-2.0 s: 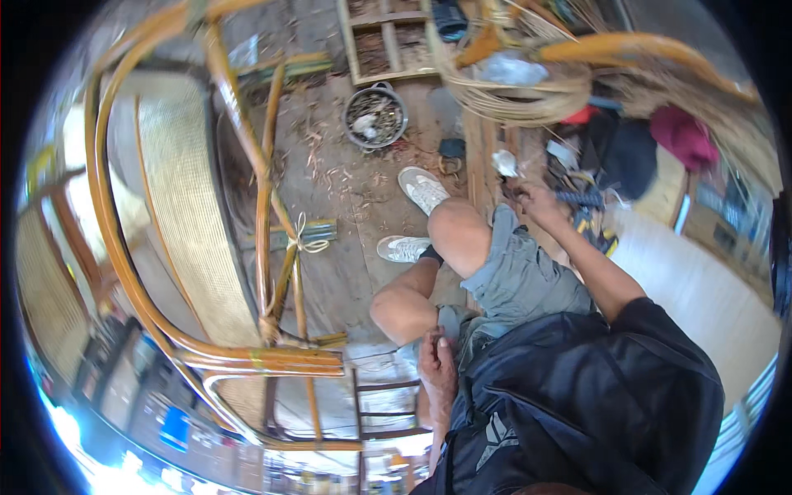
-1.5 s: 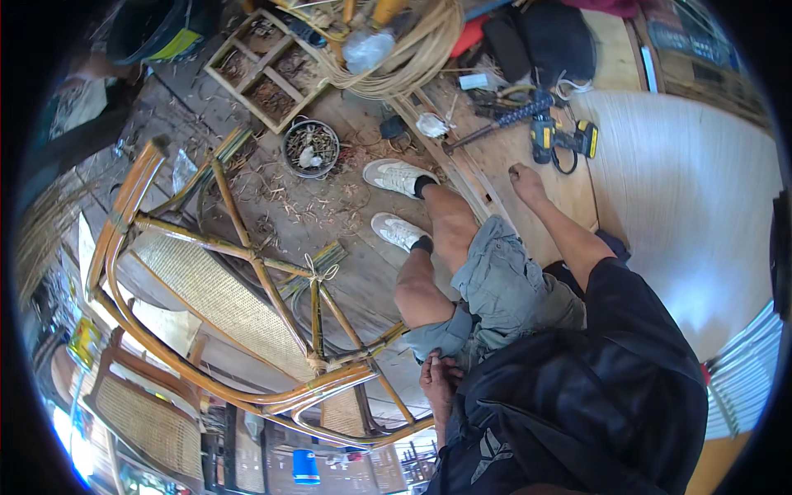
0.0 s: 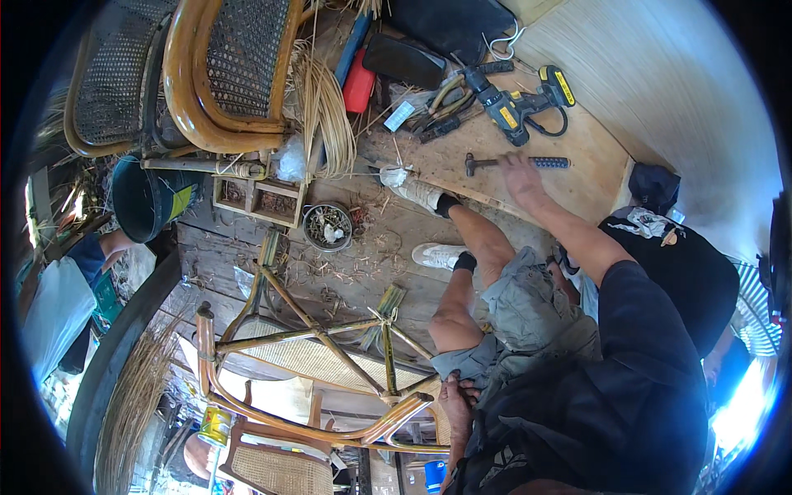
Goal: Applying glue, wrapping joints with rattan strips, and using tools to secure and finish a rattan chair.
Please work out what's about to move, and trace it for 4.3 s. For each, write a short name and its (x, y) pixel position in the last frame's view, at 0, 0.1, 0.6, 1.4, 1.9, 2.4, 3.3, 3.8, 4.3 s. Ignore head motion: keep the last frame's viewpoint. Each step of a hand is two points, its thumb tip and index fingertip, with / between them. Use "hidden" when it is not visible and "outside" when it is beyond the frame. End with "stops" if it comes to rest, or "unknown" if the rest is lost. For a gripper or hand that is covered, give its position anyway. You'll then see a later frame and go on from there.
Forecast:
black loop-handled shears: (542, 119) (542, 119) (542, 119) (545, 123) (570, 200) (612, 202) hidden hidden hidden
left hand: (451, 377)/(460, 373) (452, 376)/(461, 373) (456, 377)/(467, 373) (445, 375)/(454, 374) (441, 360)/(450, 360) (379, 256)/(378, 246) (195, 344)/(194, 325) unknown
right hand: (511, 171)/(506, 157) (485, 168)/(476, 152) (437, 140)/(425, 126) (531, 137)/(533, 127) (576, 219)/(580, 217) (590, 185)/(590, 197) unknown

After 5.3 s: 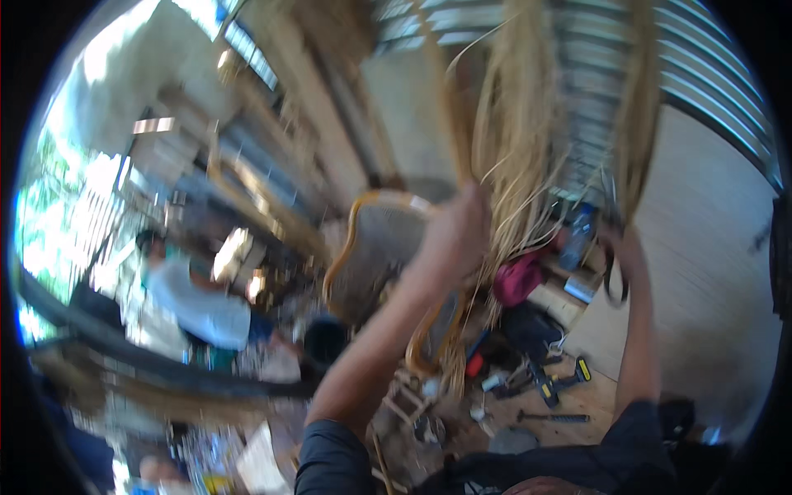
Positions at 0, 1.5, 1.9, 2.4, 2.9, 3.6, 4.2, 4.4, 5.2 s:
black loop-handled shears: (613, 245) (496, 420) (502, 415) stops
short rattan strip: (455, 136) (500, 493) outside (525, 472) (517, 474) (514, 473) (511, 471) (510, 472) (519, 476)
left hand: (483, 212)/(481, 206) outside outside outside/(522, 494) (524, 488)/(520, 487) (517, 478)/(516, 477) (515, 473)/(513, 472) (513, 474)/(514, 473) (518, 481)/(523, 479)
right hand: (601, 224)/(603, 231) (530, 393)/(531, 380) (536, 391)/(522, 379) (506, 373)/(499, 365) (499, 367)/(495, 362) (523, 387)/(522, 380) (517, 387)/(517, 377) (522, 392)/(524, 385) (541, 392)/(530, 382)

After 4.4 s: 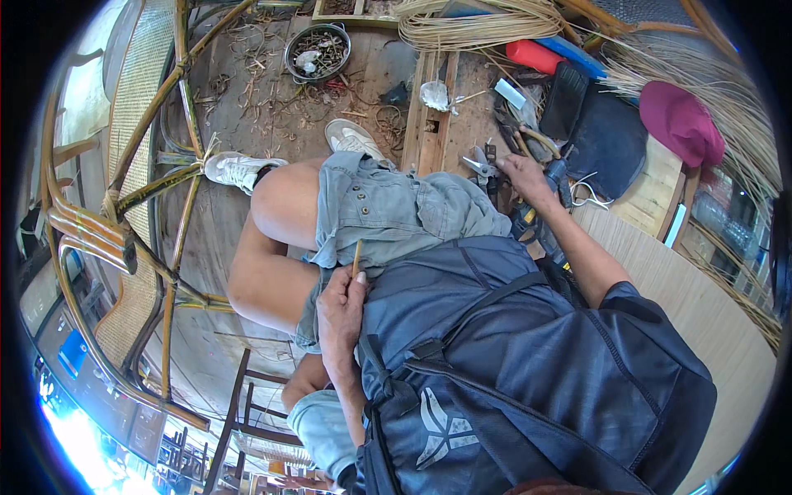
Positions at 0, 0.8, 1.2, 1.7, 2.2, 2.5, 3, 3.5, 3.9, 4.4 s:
black and yellow cordless drill: (543, 205) (543, 205) (542, 210) (543, 213) (573, 218) (591, 199) (344, 55) (328, 46) stops
short rattan strip: (356, 262) (360, 286) (397, 280) (406, 273) (409, 265) (409, 273) (278, 316) (279, 330) (274, 316) (264, 282)
left hand: (360, 276)/(359, 270) (353, 294)/(360, 298) (394, 294)/(399, 295) (404, 287)/(407, 290) (405, 279)/(409, 285) (404, 290)/(410, 289) (282, 324)/(276, 318) (281, 330)/(282, 327) (280, 320)/(272, 311) (275, 294)/(259, 287)
right hand: (495, 170)/(500, 166) (502, 204)/(511, 176) (533, 231)/(562, 203) (536, 237)/(558, 202) (557, 242)/(587, 218) (575, 228)/(613, 202) (358, 85)/(365, 36) (332, 61)/(340, 34) (365, 48)/(361, 45) (573, 95)/(574, 101)

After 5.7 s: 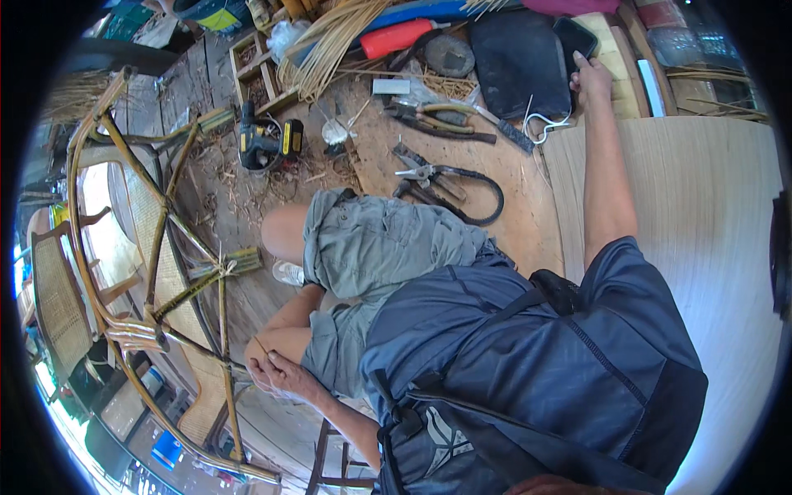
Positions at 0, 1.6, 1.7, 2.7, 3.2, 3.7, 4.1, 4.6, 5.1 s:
hammer with dark blue grip: (423, 196) (423, 196) (423, 196) (423, 196) (423, 196) (429, 194) (441, 188) (357, 205) (333, 216)
short rattan strip: (264, 350) (263, 341) (263, 341) (383, 190) (382, 207) (368, 219) (307, 252) (254, 352) (318, 256)
left hand: (270, 356)/(260, 356) (271, 350)/(265, 351) (270, 349)/(264, 350) (395, 154)/(402, 163) (387, 161)/(391, 172) (368, 163)/(377, 172) (290, 205)/(302, 207) (218, 335)/(224, 327) (304, 217)/(313, 210)
right hand: (573, 52)/(575, 60) (506, 180)/(502, 167) (492, 173)/(488, 159) (409, 157)/(407, 162) (425, 141)/(420, 135) (437, 183)/(432, 172) (431, 184)/(430, 174) (353, 185)/(348, 178) (328, 217)/(338, 219)

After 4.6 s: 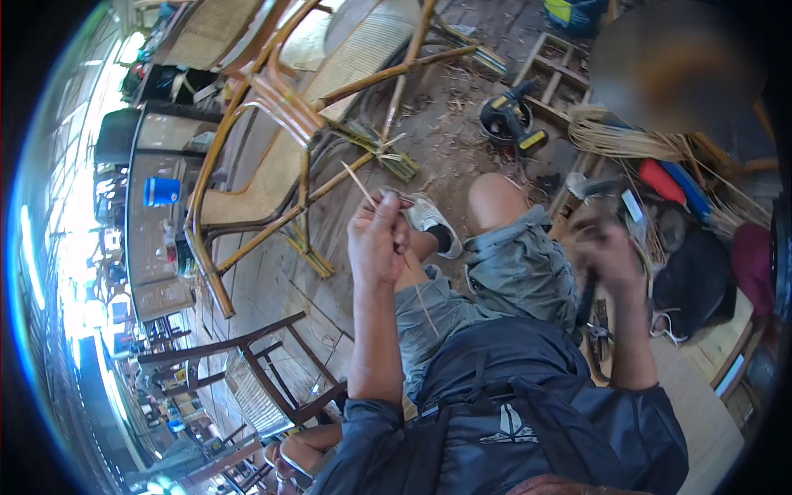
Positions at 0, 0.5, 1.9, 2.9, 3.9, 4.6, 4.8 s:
hammer with dark blue grip: (592, 257) (577, 247) (632, 245) (601, 252) (600, 254) (598, 261) (598, 260)
short rattan strip: (392, 241) (510, 243) (538, 168) (526, 208) stops
left hand: (382, 197)/(390, 198) (537, 213)/(539, 215) (587, 161)/(578, 156) (565, 216)/(561, 212) (576, 227)/(576, 222) stops
right hand: (583, 237)/(578, 227) (553, 234)/(551, 241) (627, 208)/(624, 219) (586, 239)/(605, 228) (584, 236)/(604, 222) (586, 238)/(595, 243) (586, 237)/(597, 232)

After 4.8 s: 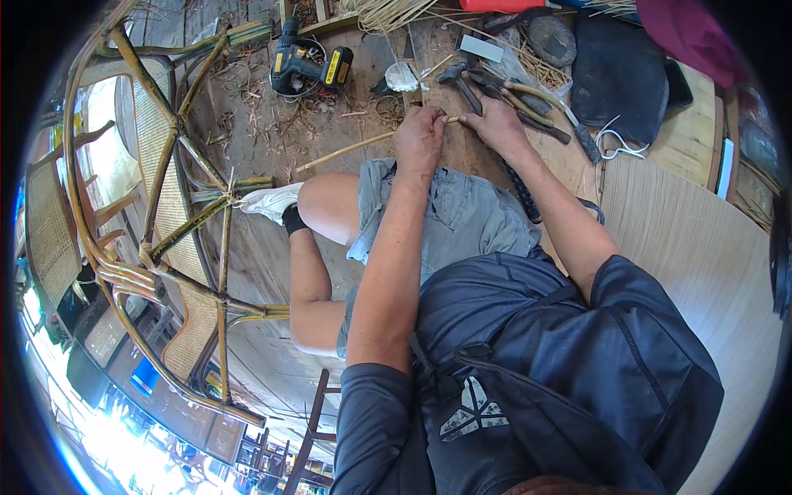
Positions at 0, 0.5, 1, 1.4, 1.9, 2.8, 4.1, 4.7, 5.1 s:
hammer with dark blue grip: (493, 136) (496, 136) (518, 174) (515, 173) (513, 171) (518, 173) (522, 172) (515, 171) (513, 164)
short rattan strip: (379, 139) (377, 140) (379, 137) (378, 139) (376, 138) (375, 135) (371, 138) (274, 255) (246, 285)
left hand: (445, 119)/(440, 114) (452, 123)/(447, 121) (453, 123)/(448, 121) (451, 122)/(448, 120) (451, 123)/(447, 119) (451, 125)/(449, 121) (456, 124)/(453, 119) (269, 170)/(266, 158) (242, 284)/(237, 274)
right hand: (464, 118)/(474, 100) (468, 118)/(472, 87) (508, 172)/(513, 176) (503, 170)/(513, 172) (500, 167)/(510, 167) (506, 172)/(515, 173) (521, 182)/(524, 174) (521, 187)/(516, 173) (522, 182)/(517, 168)

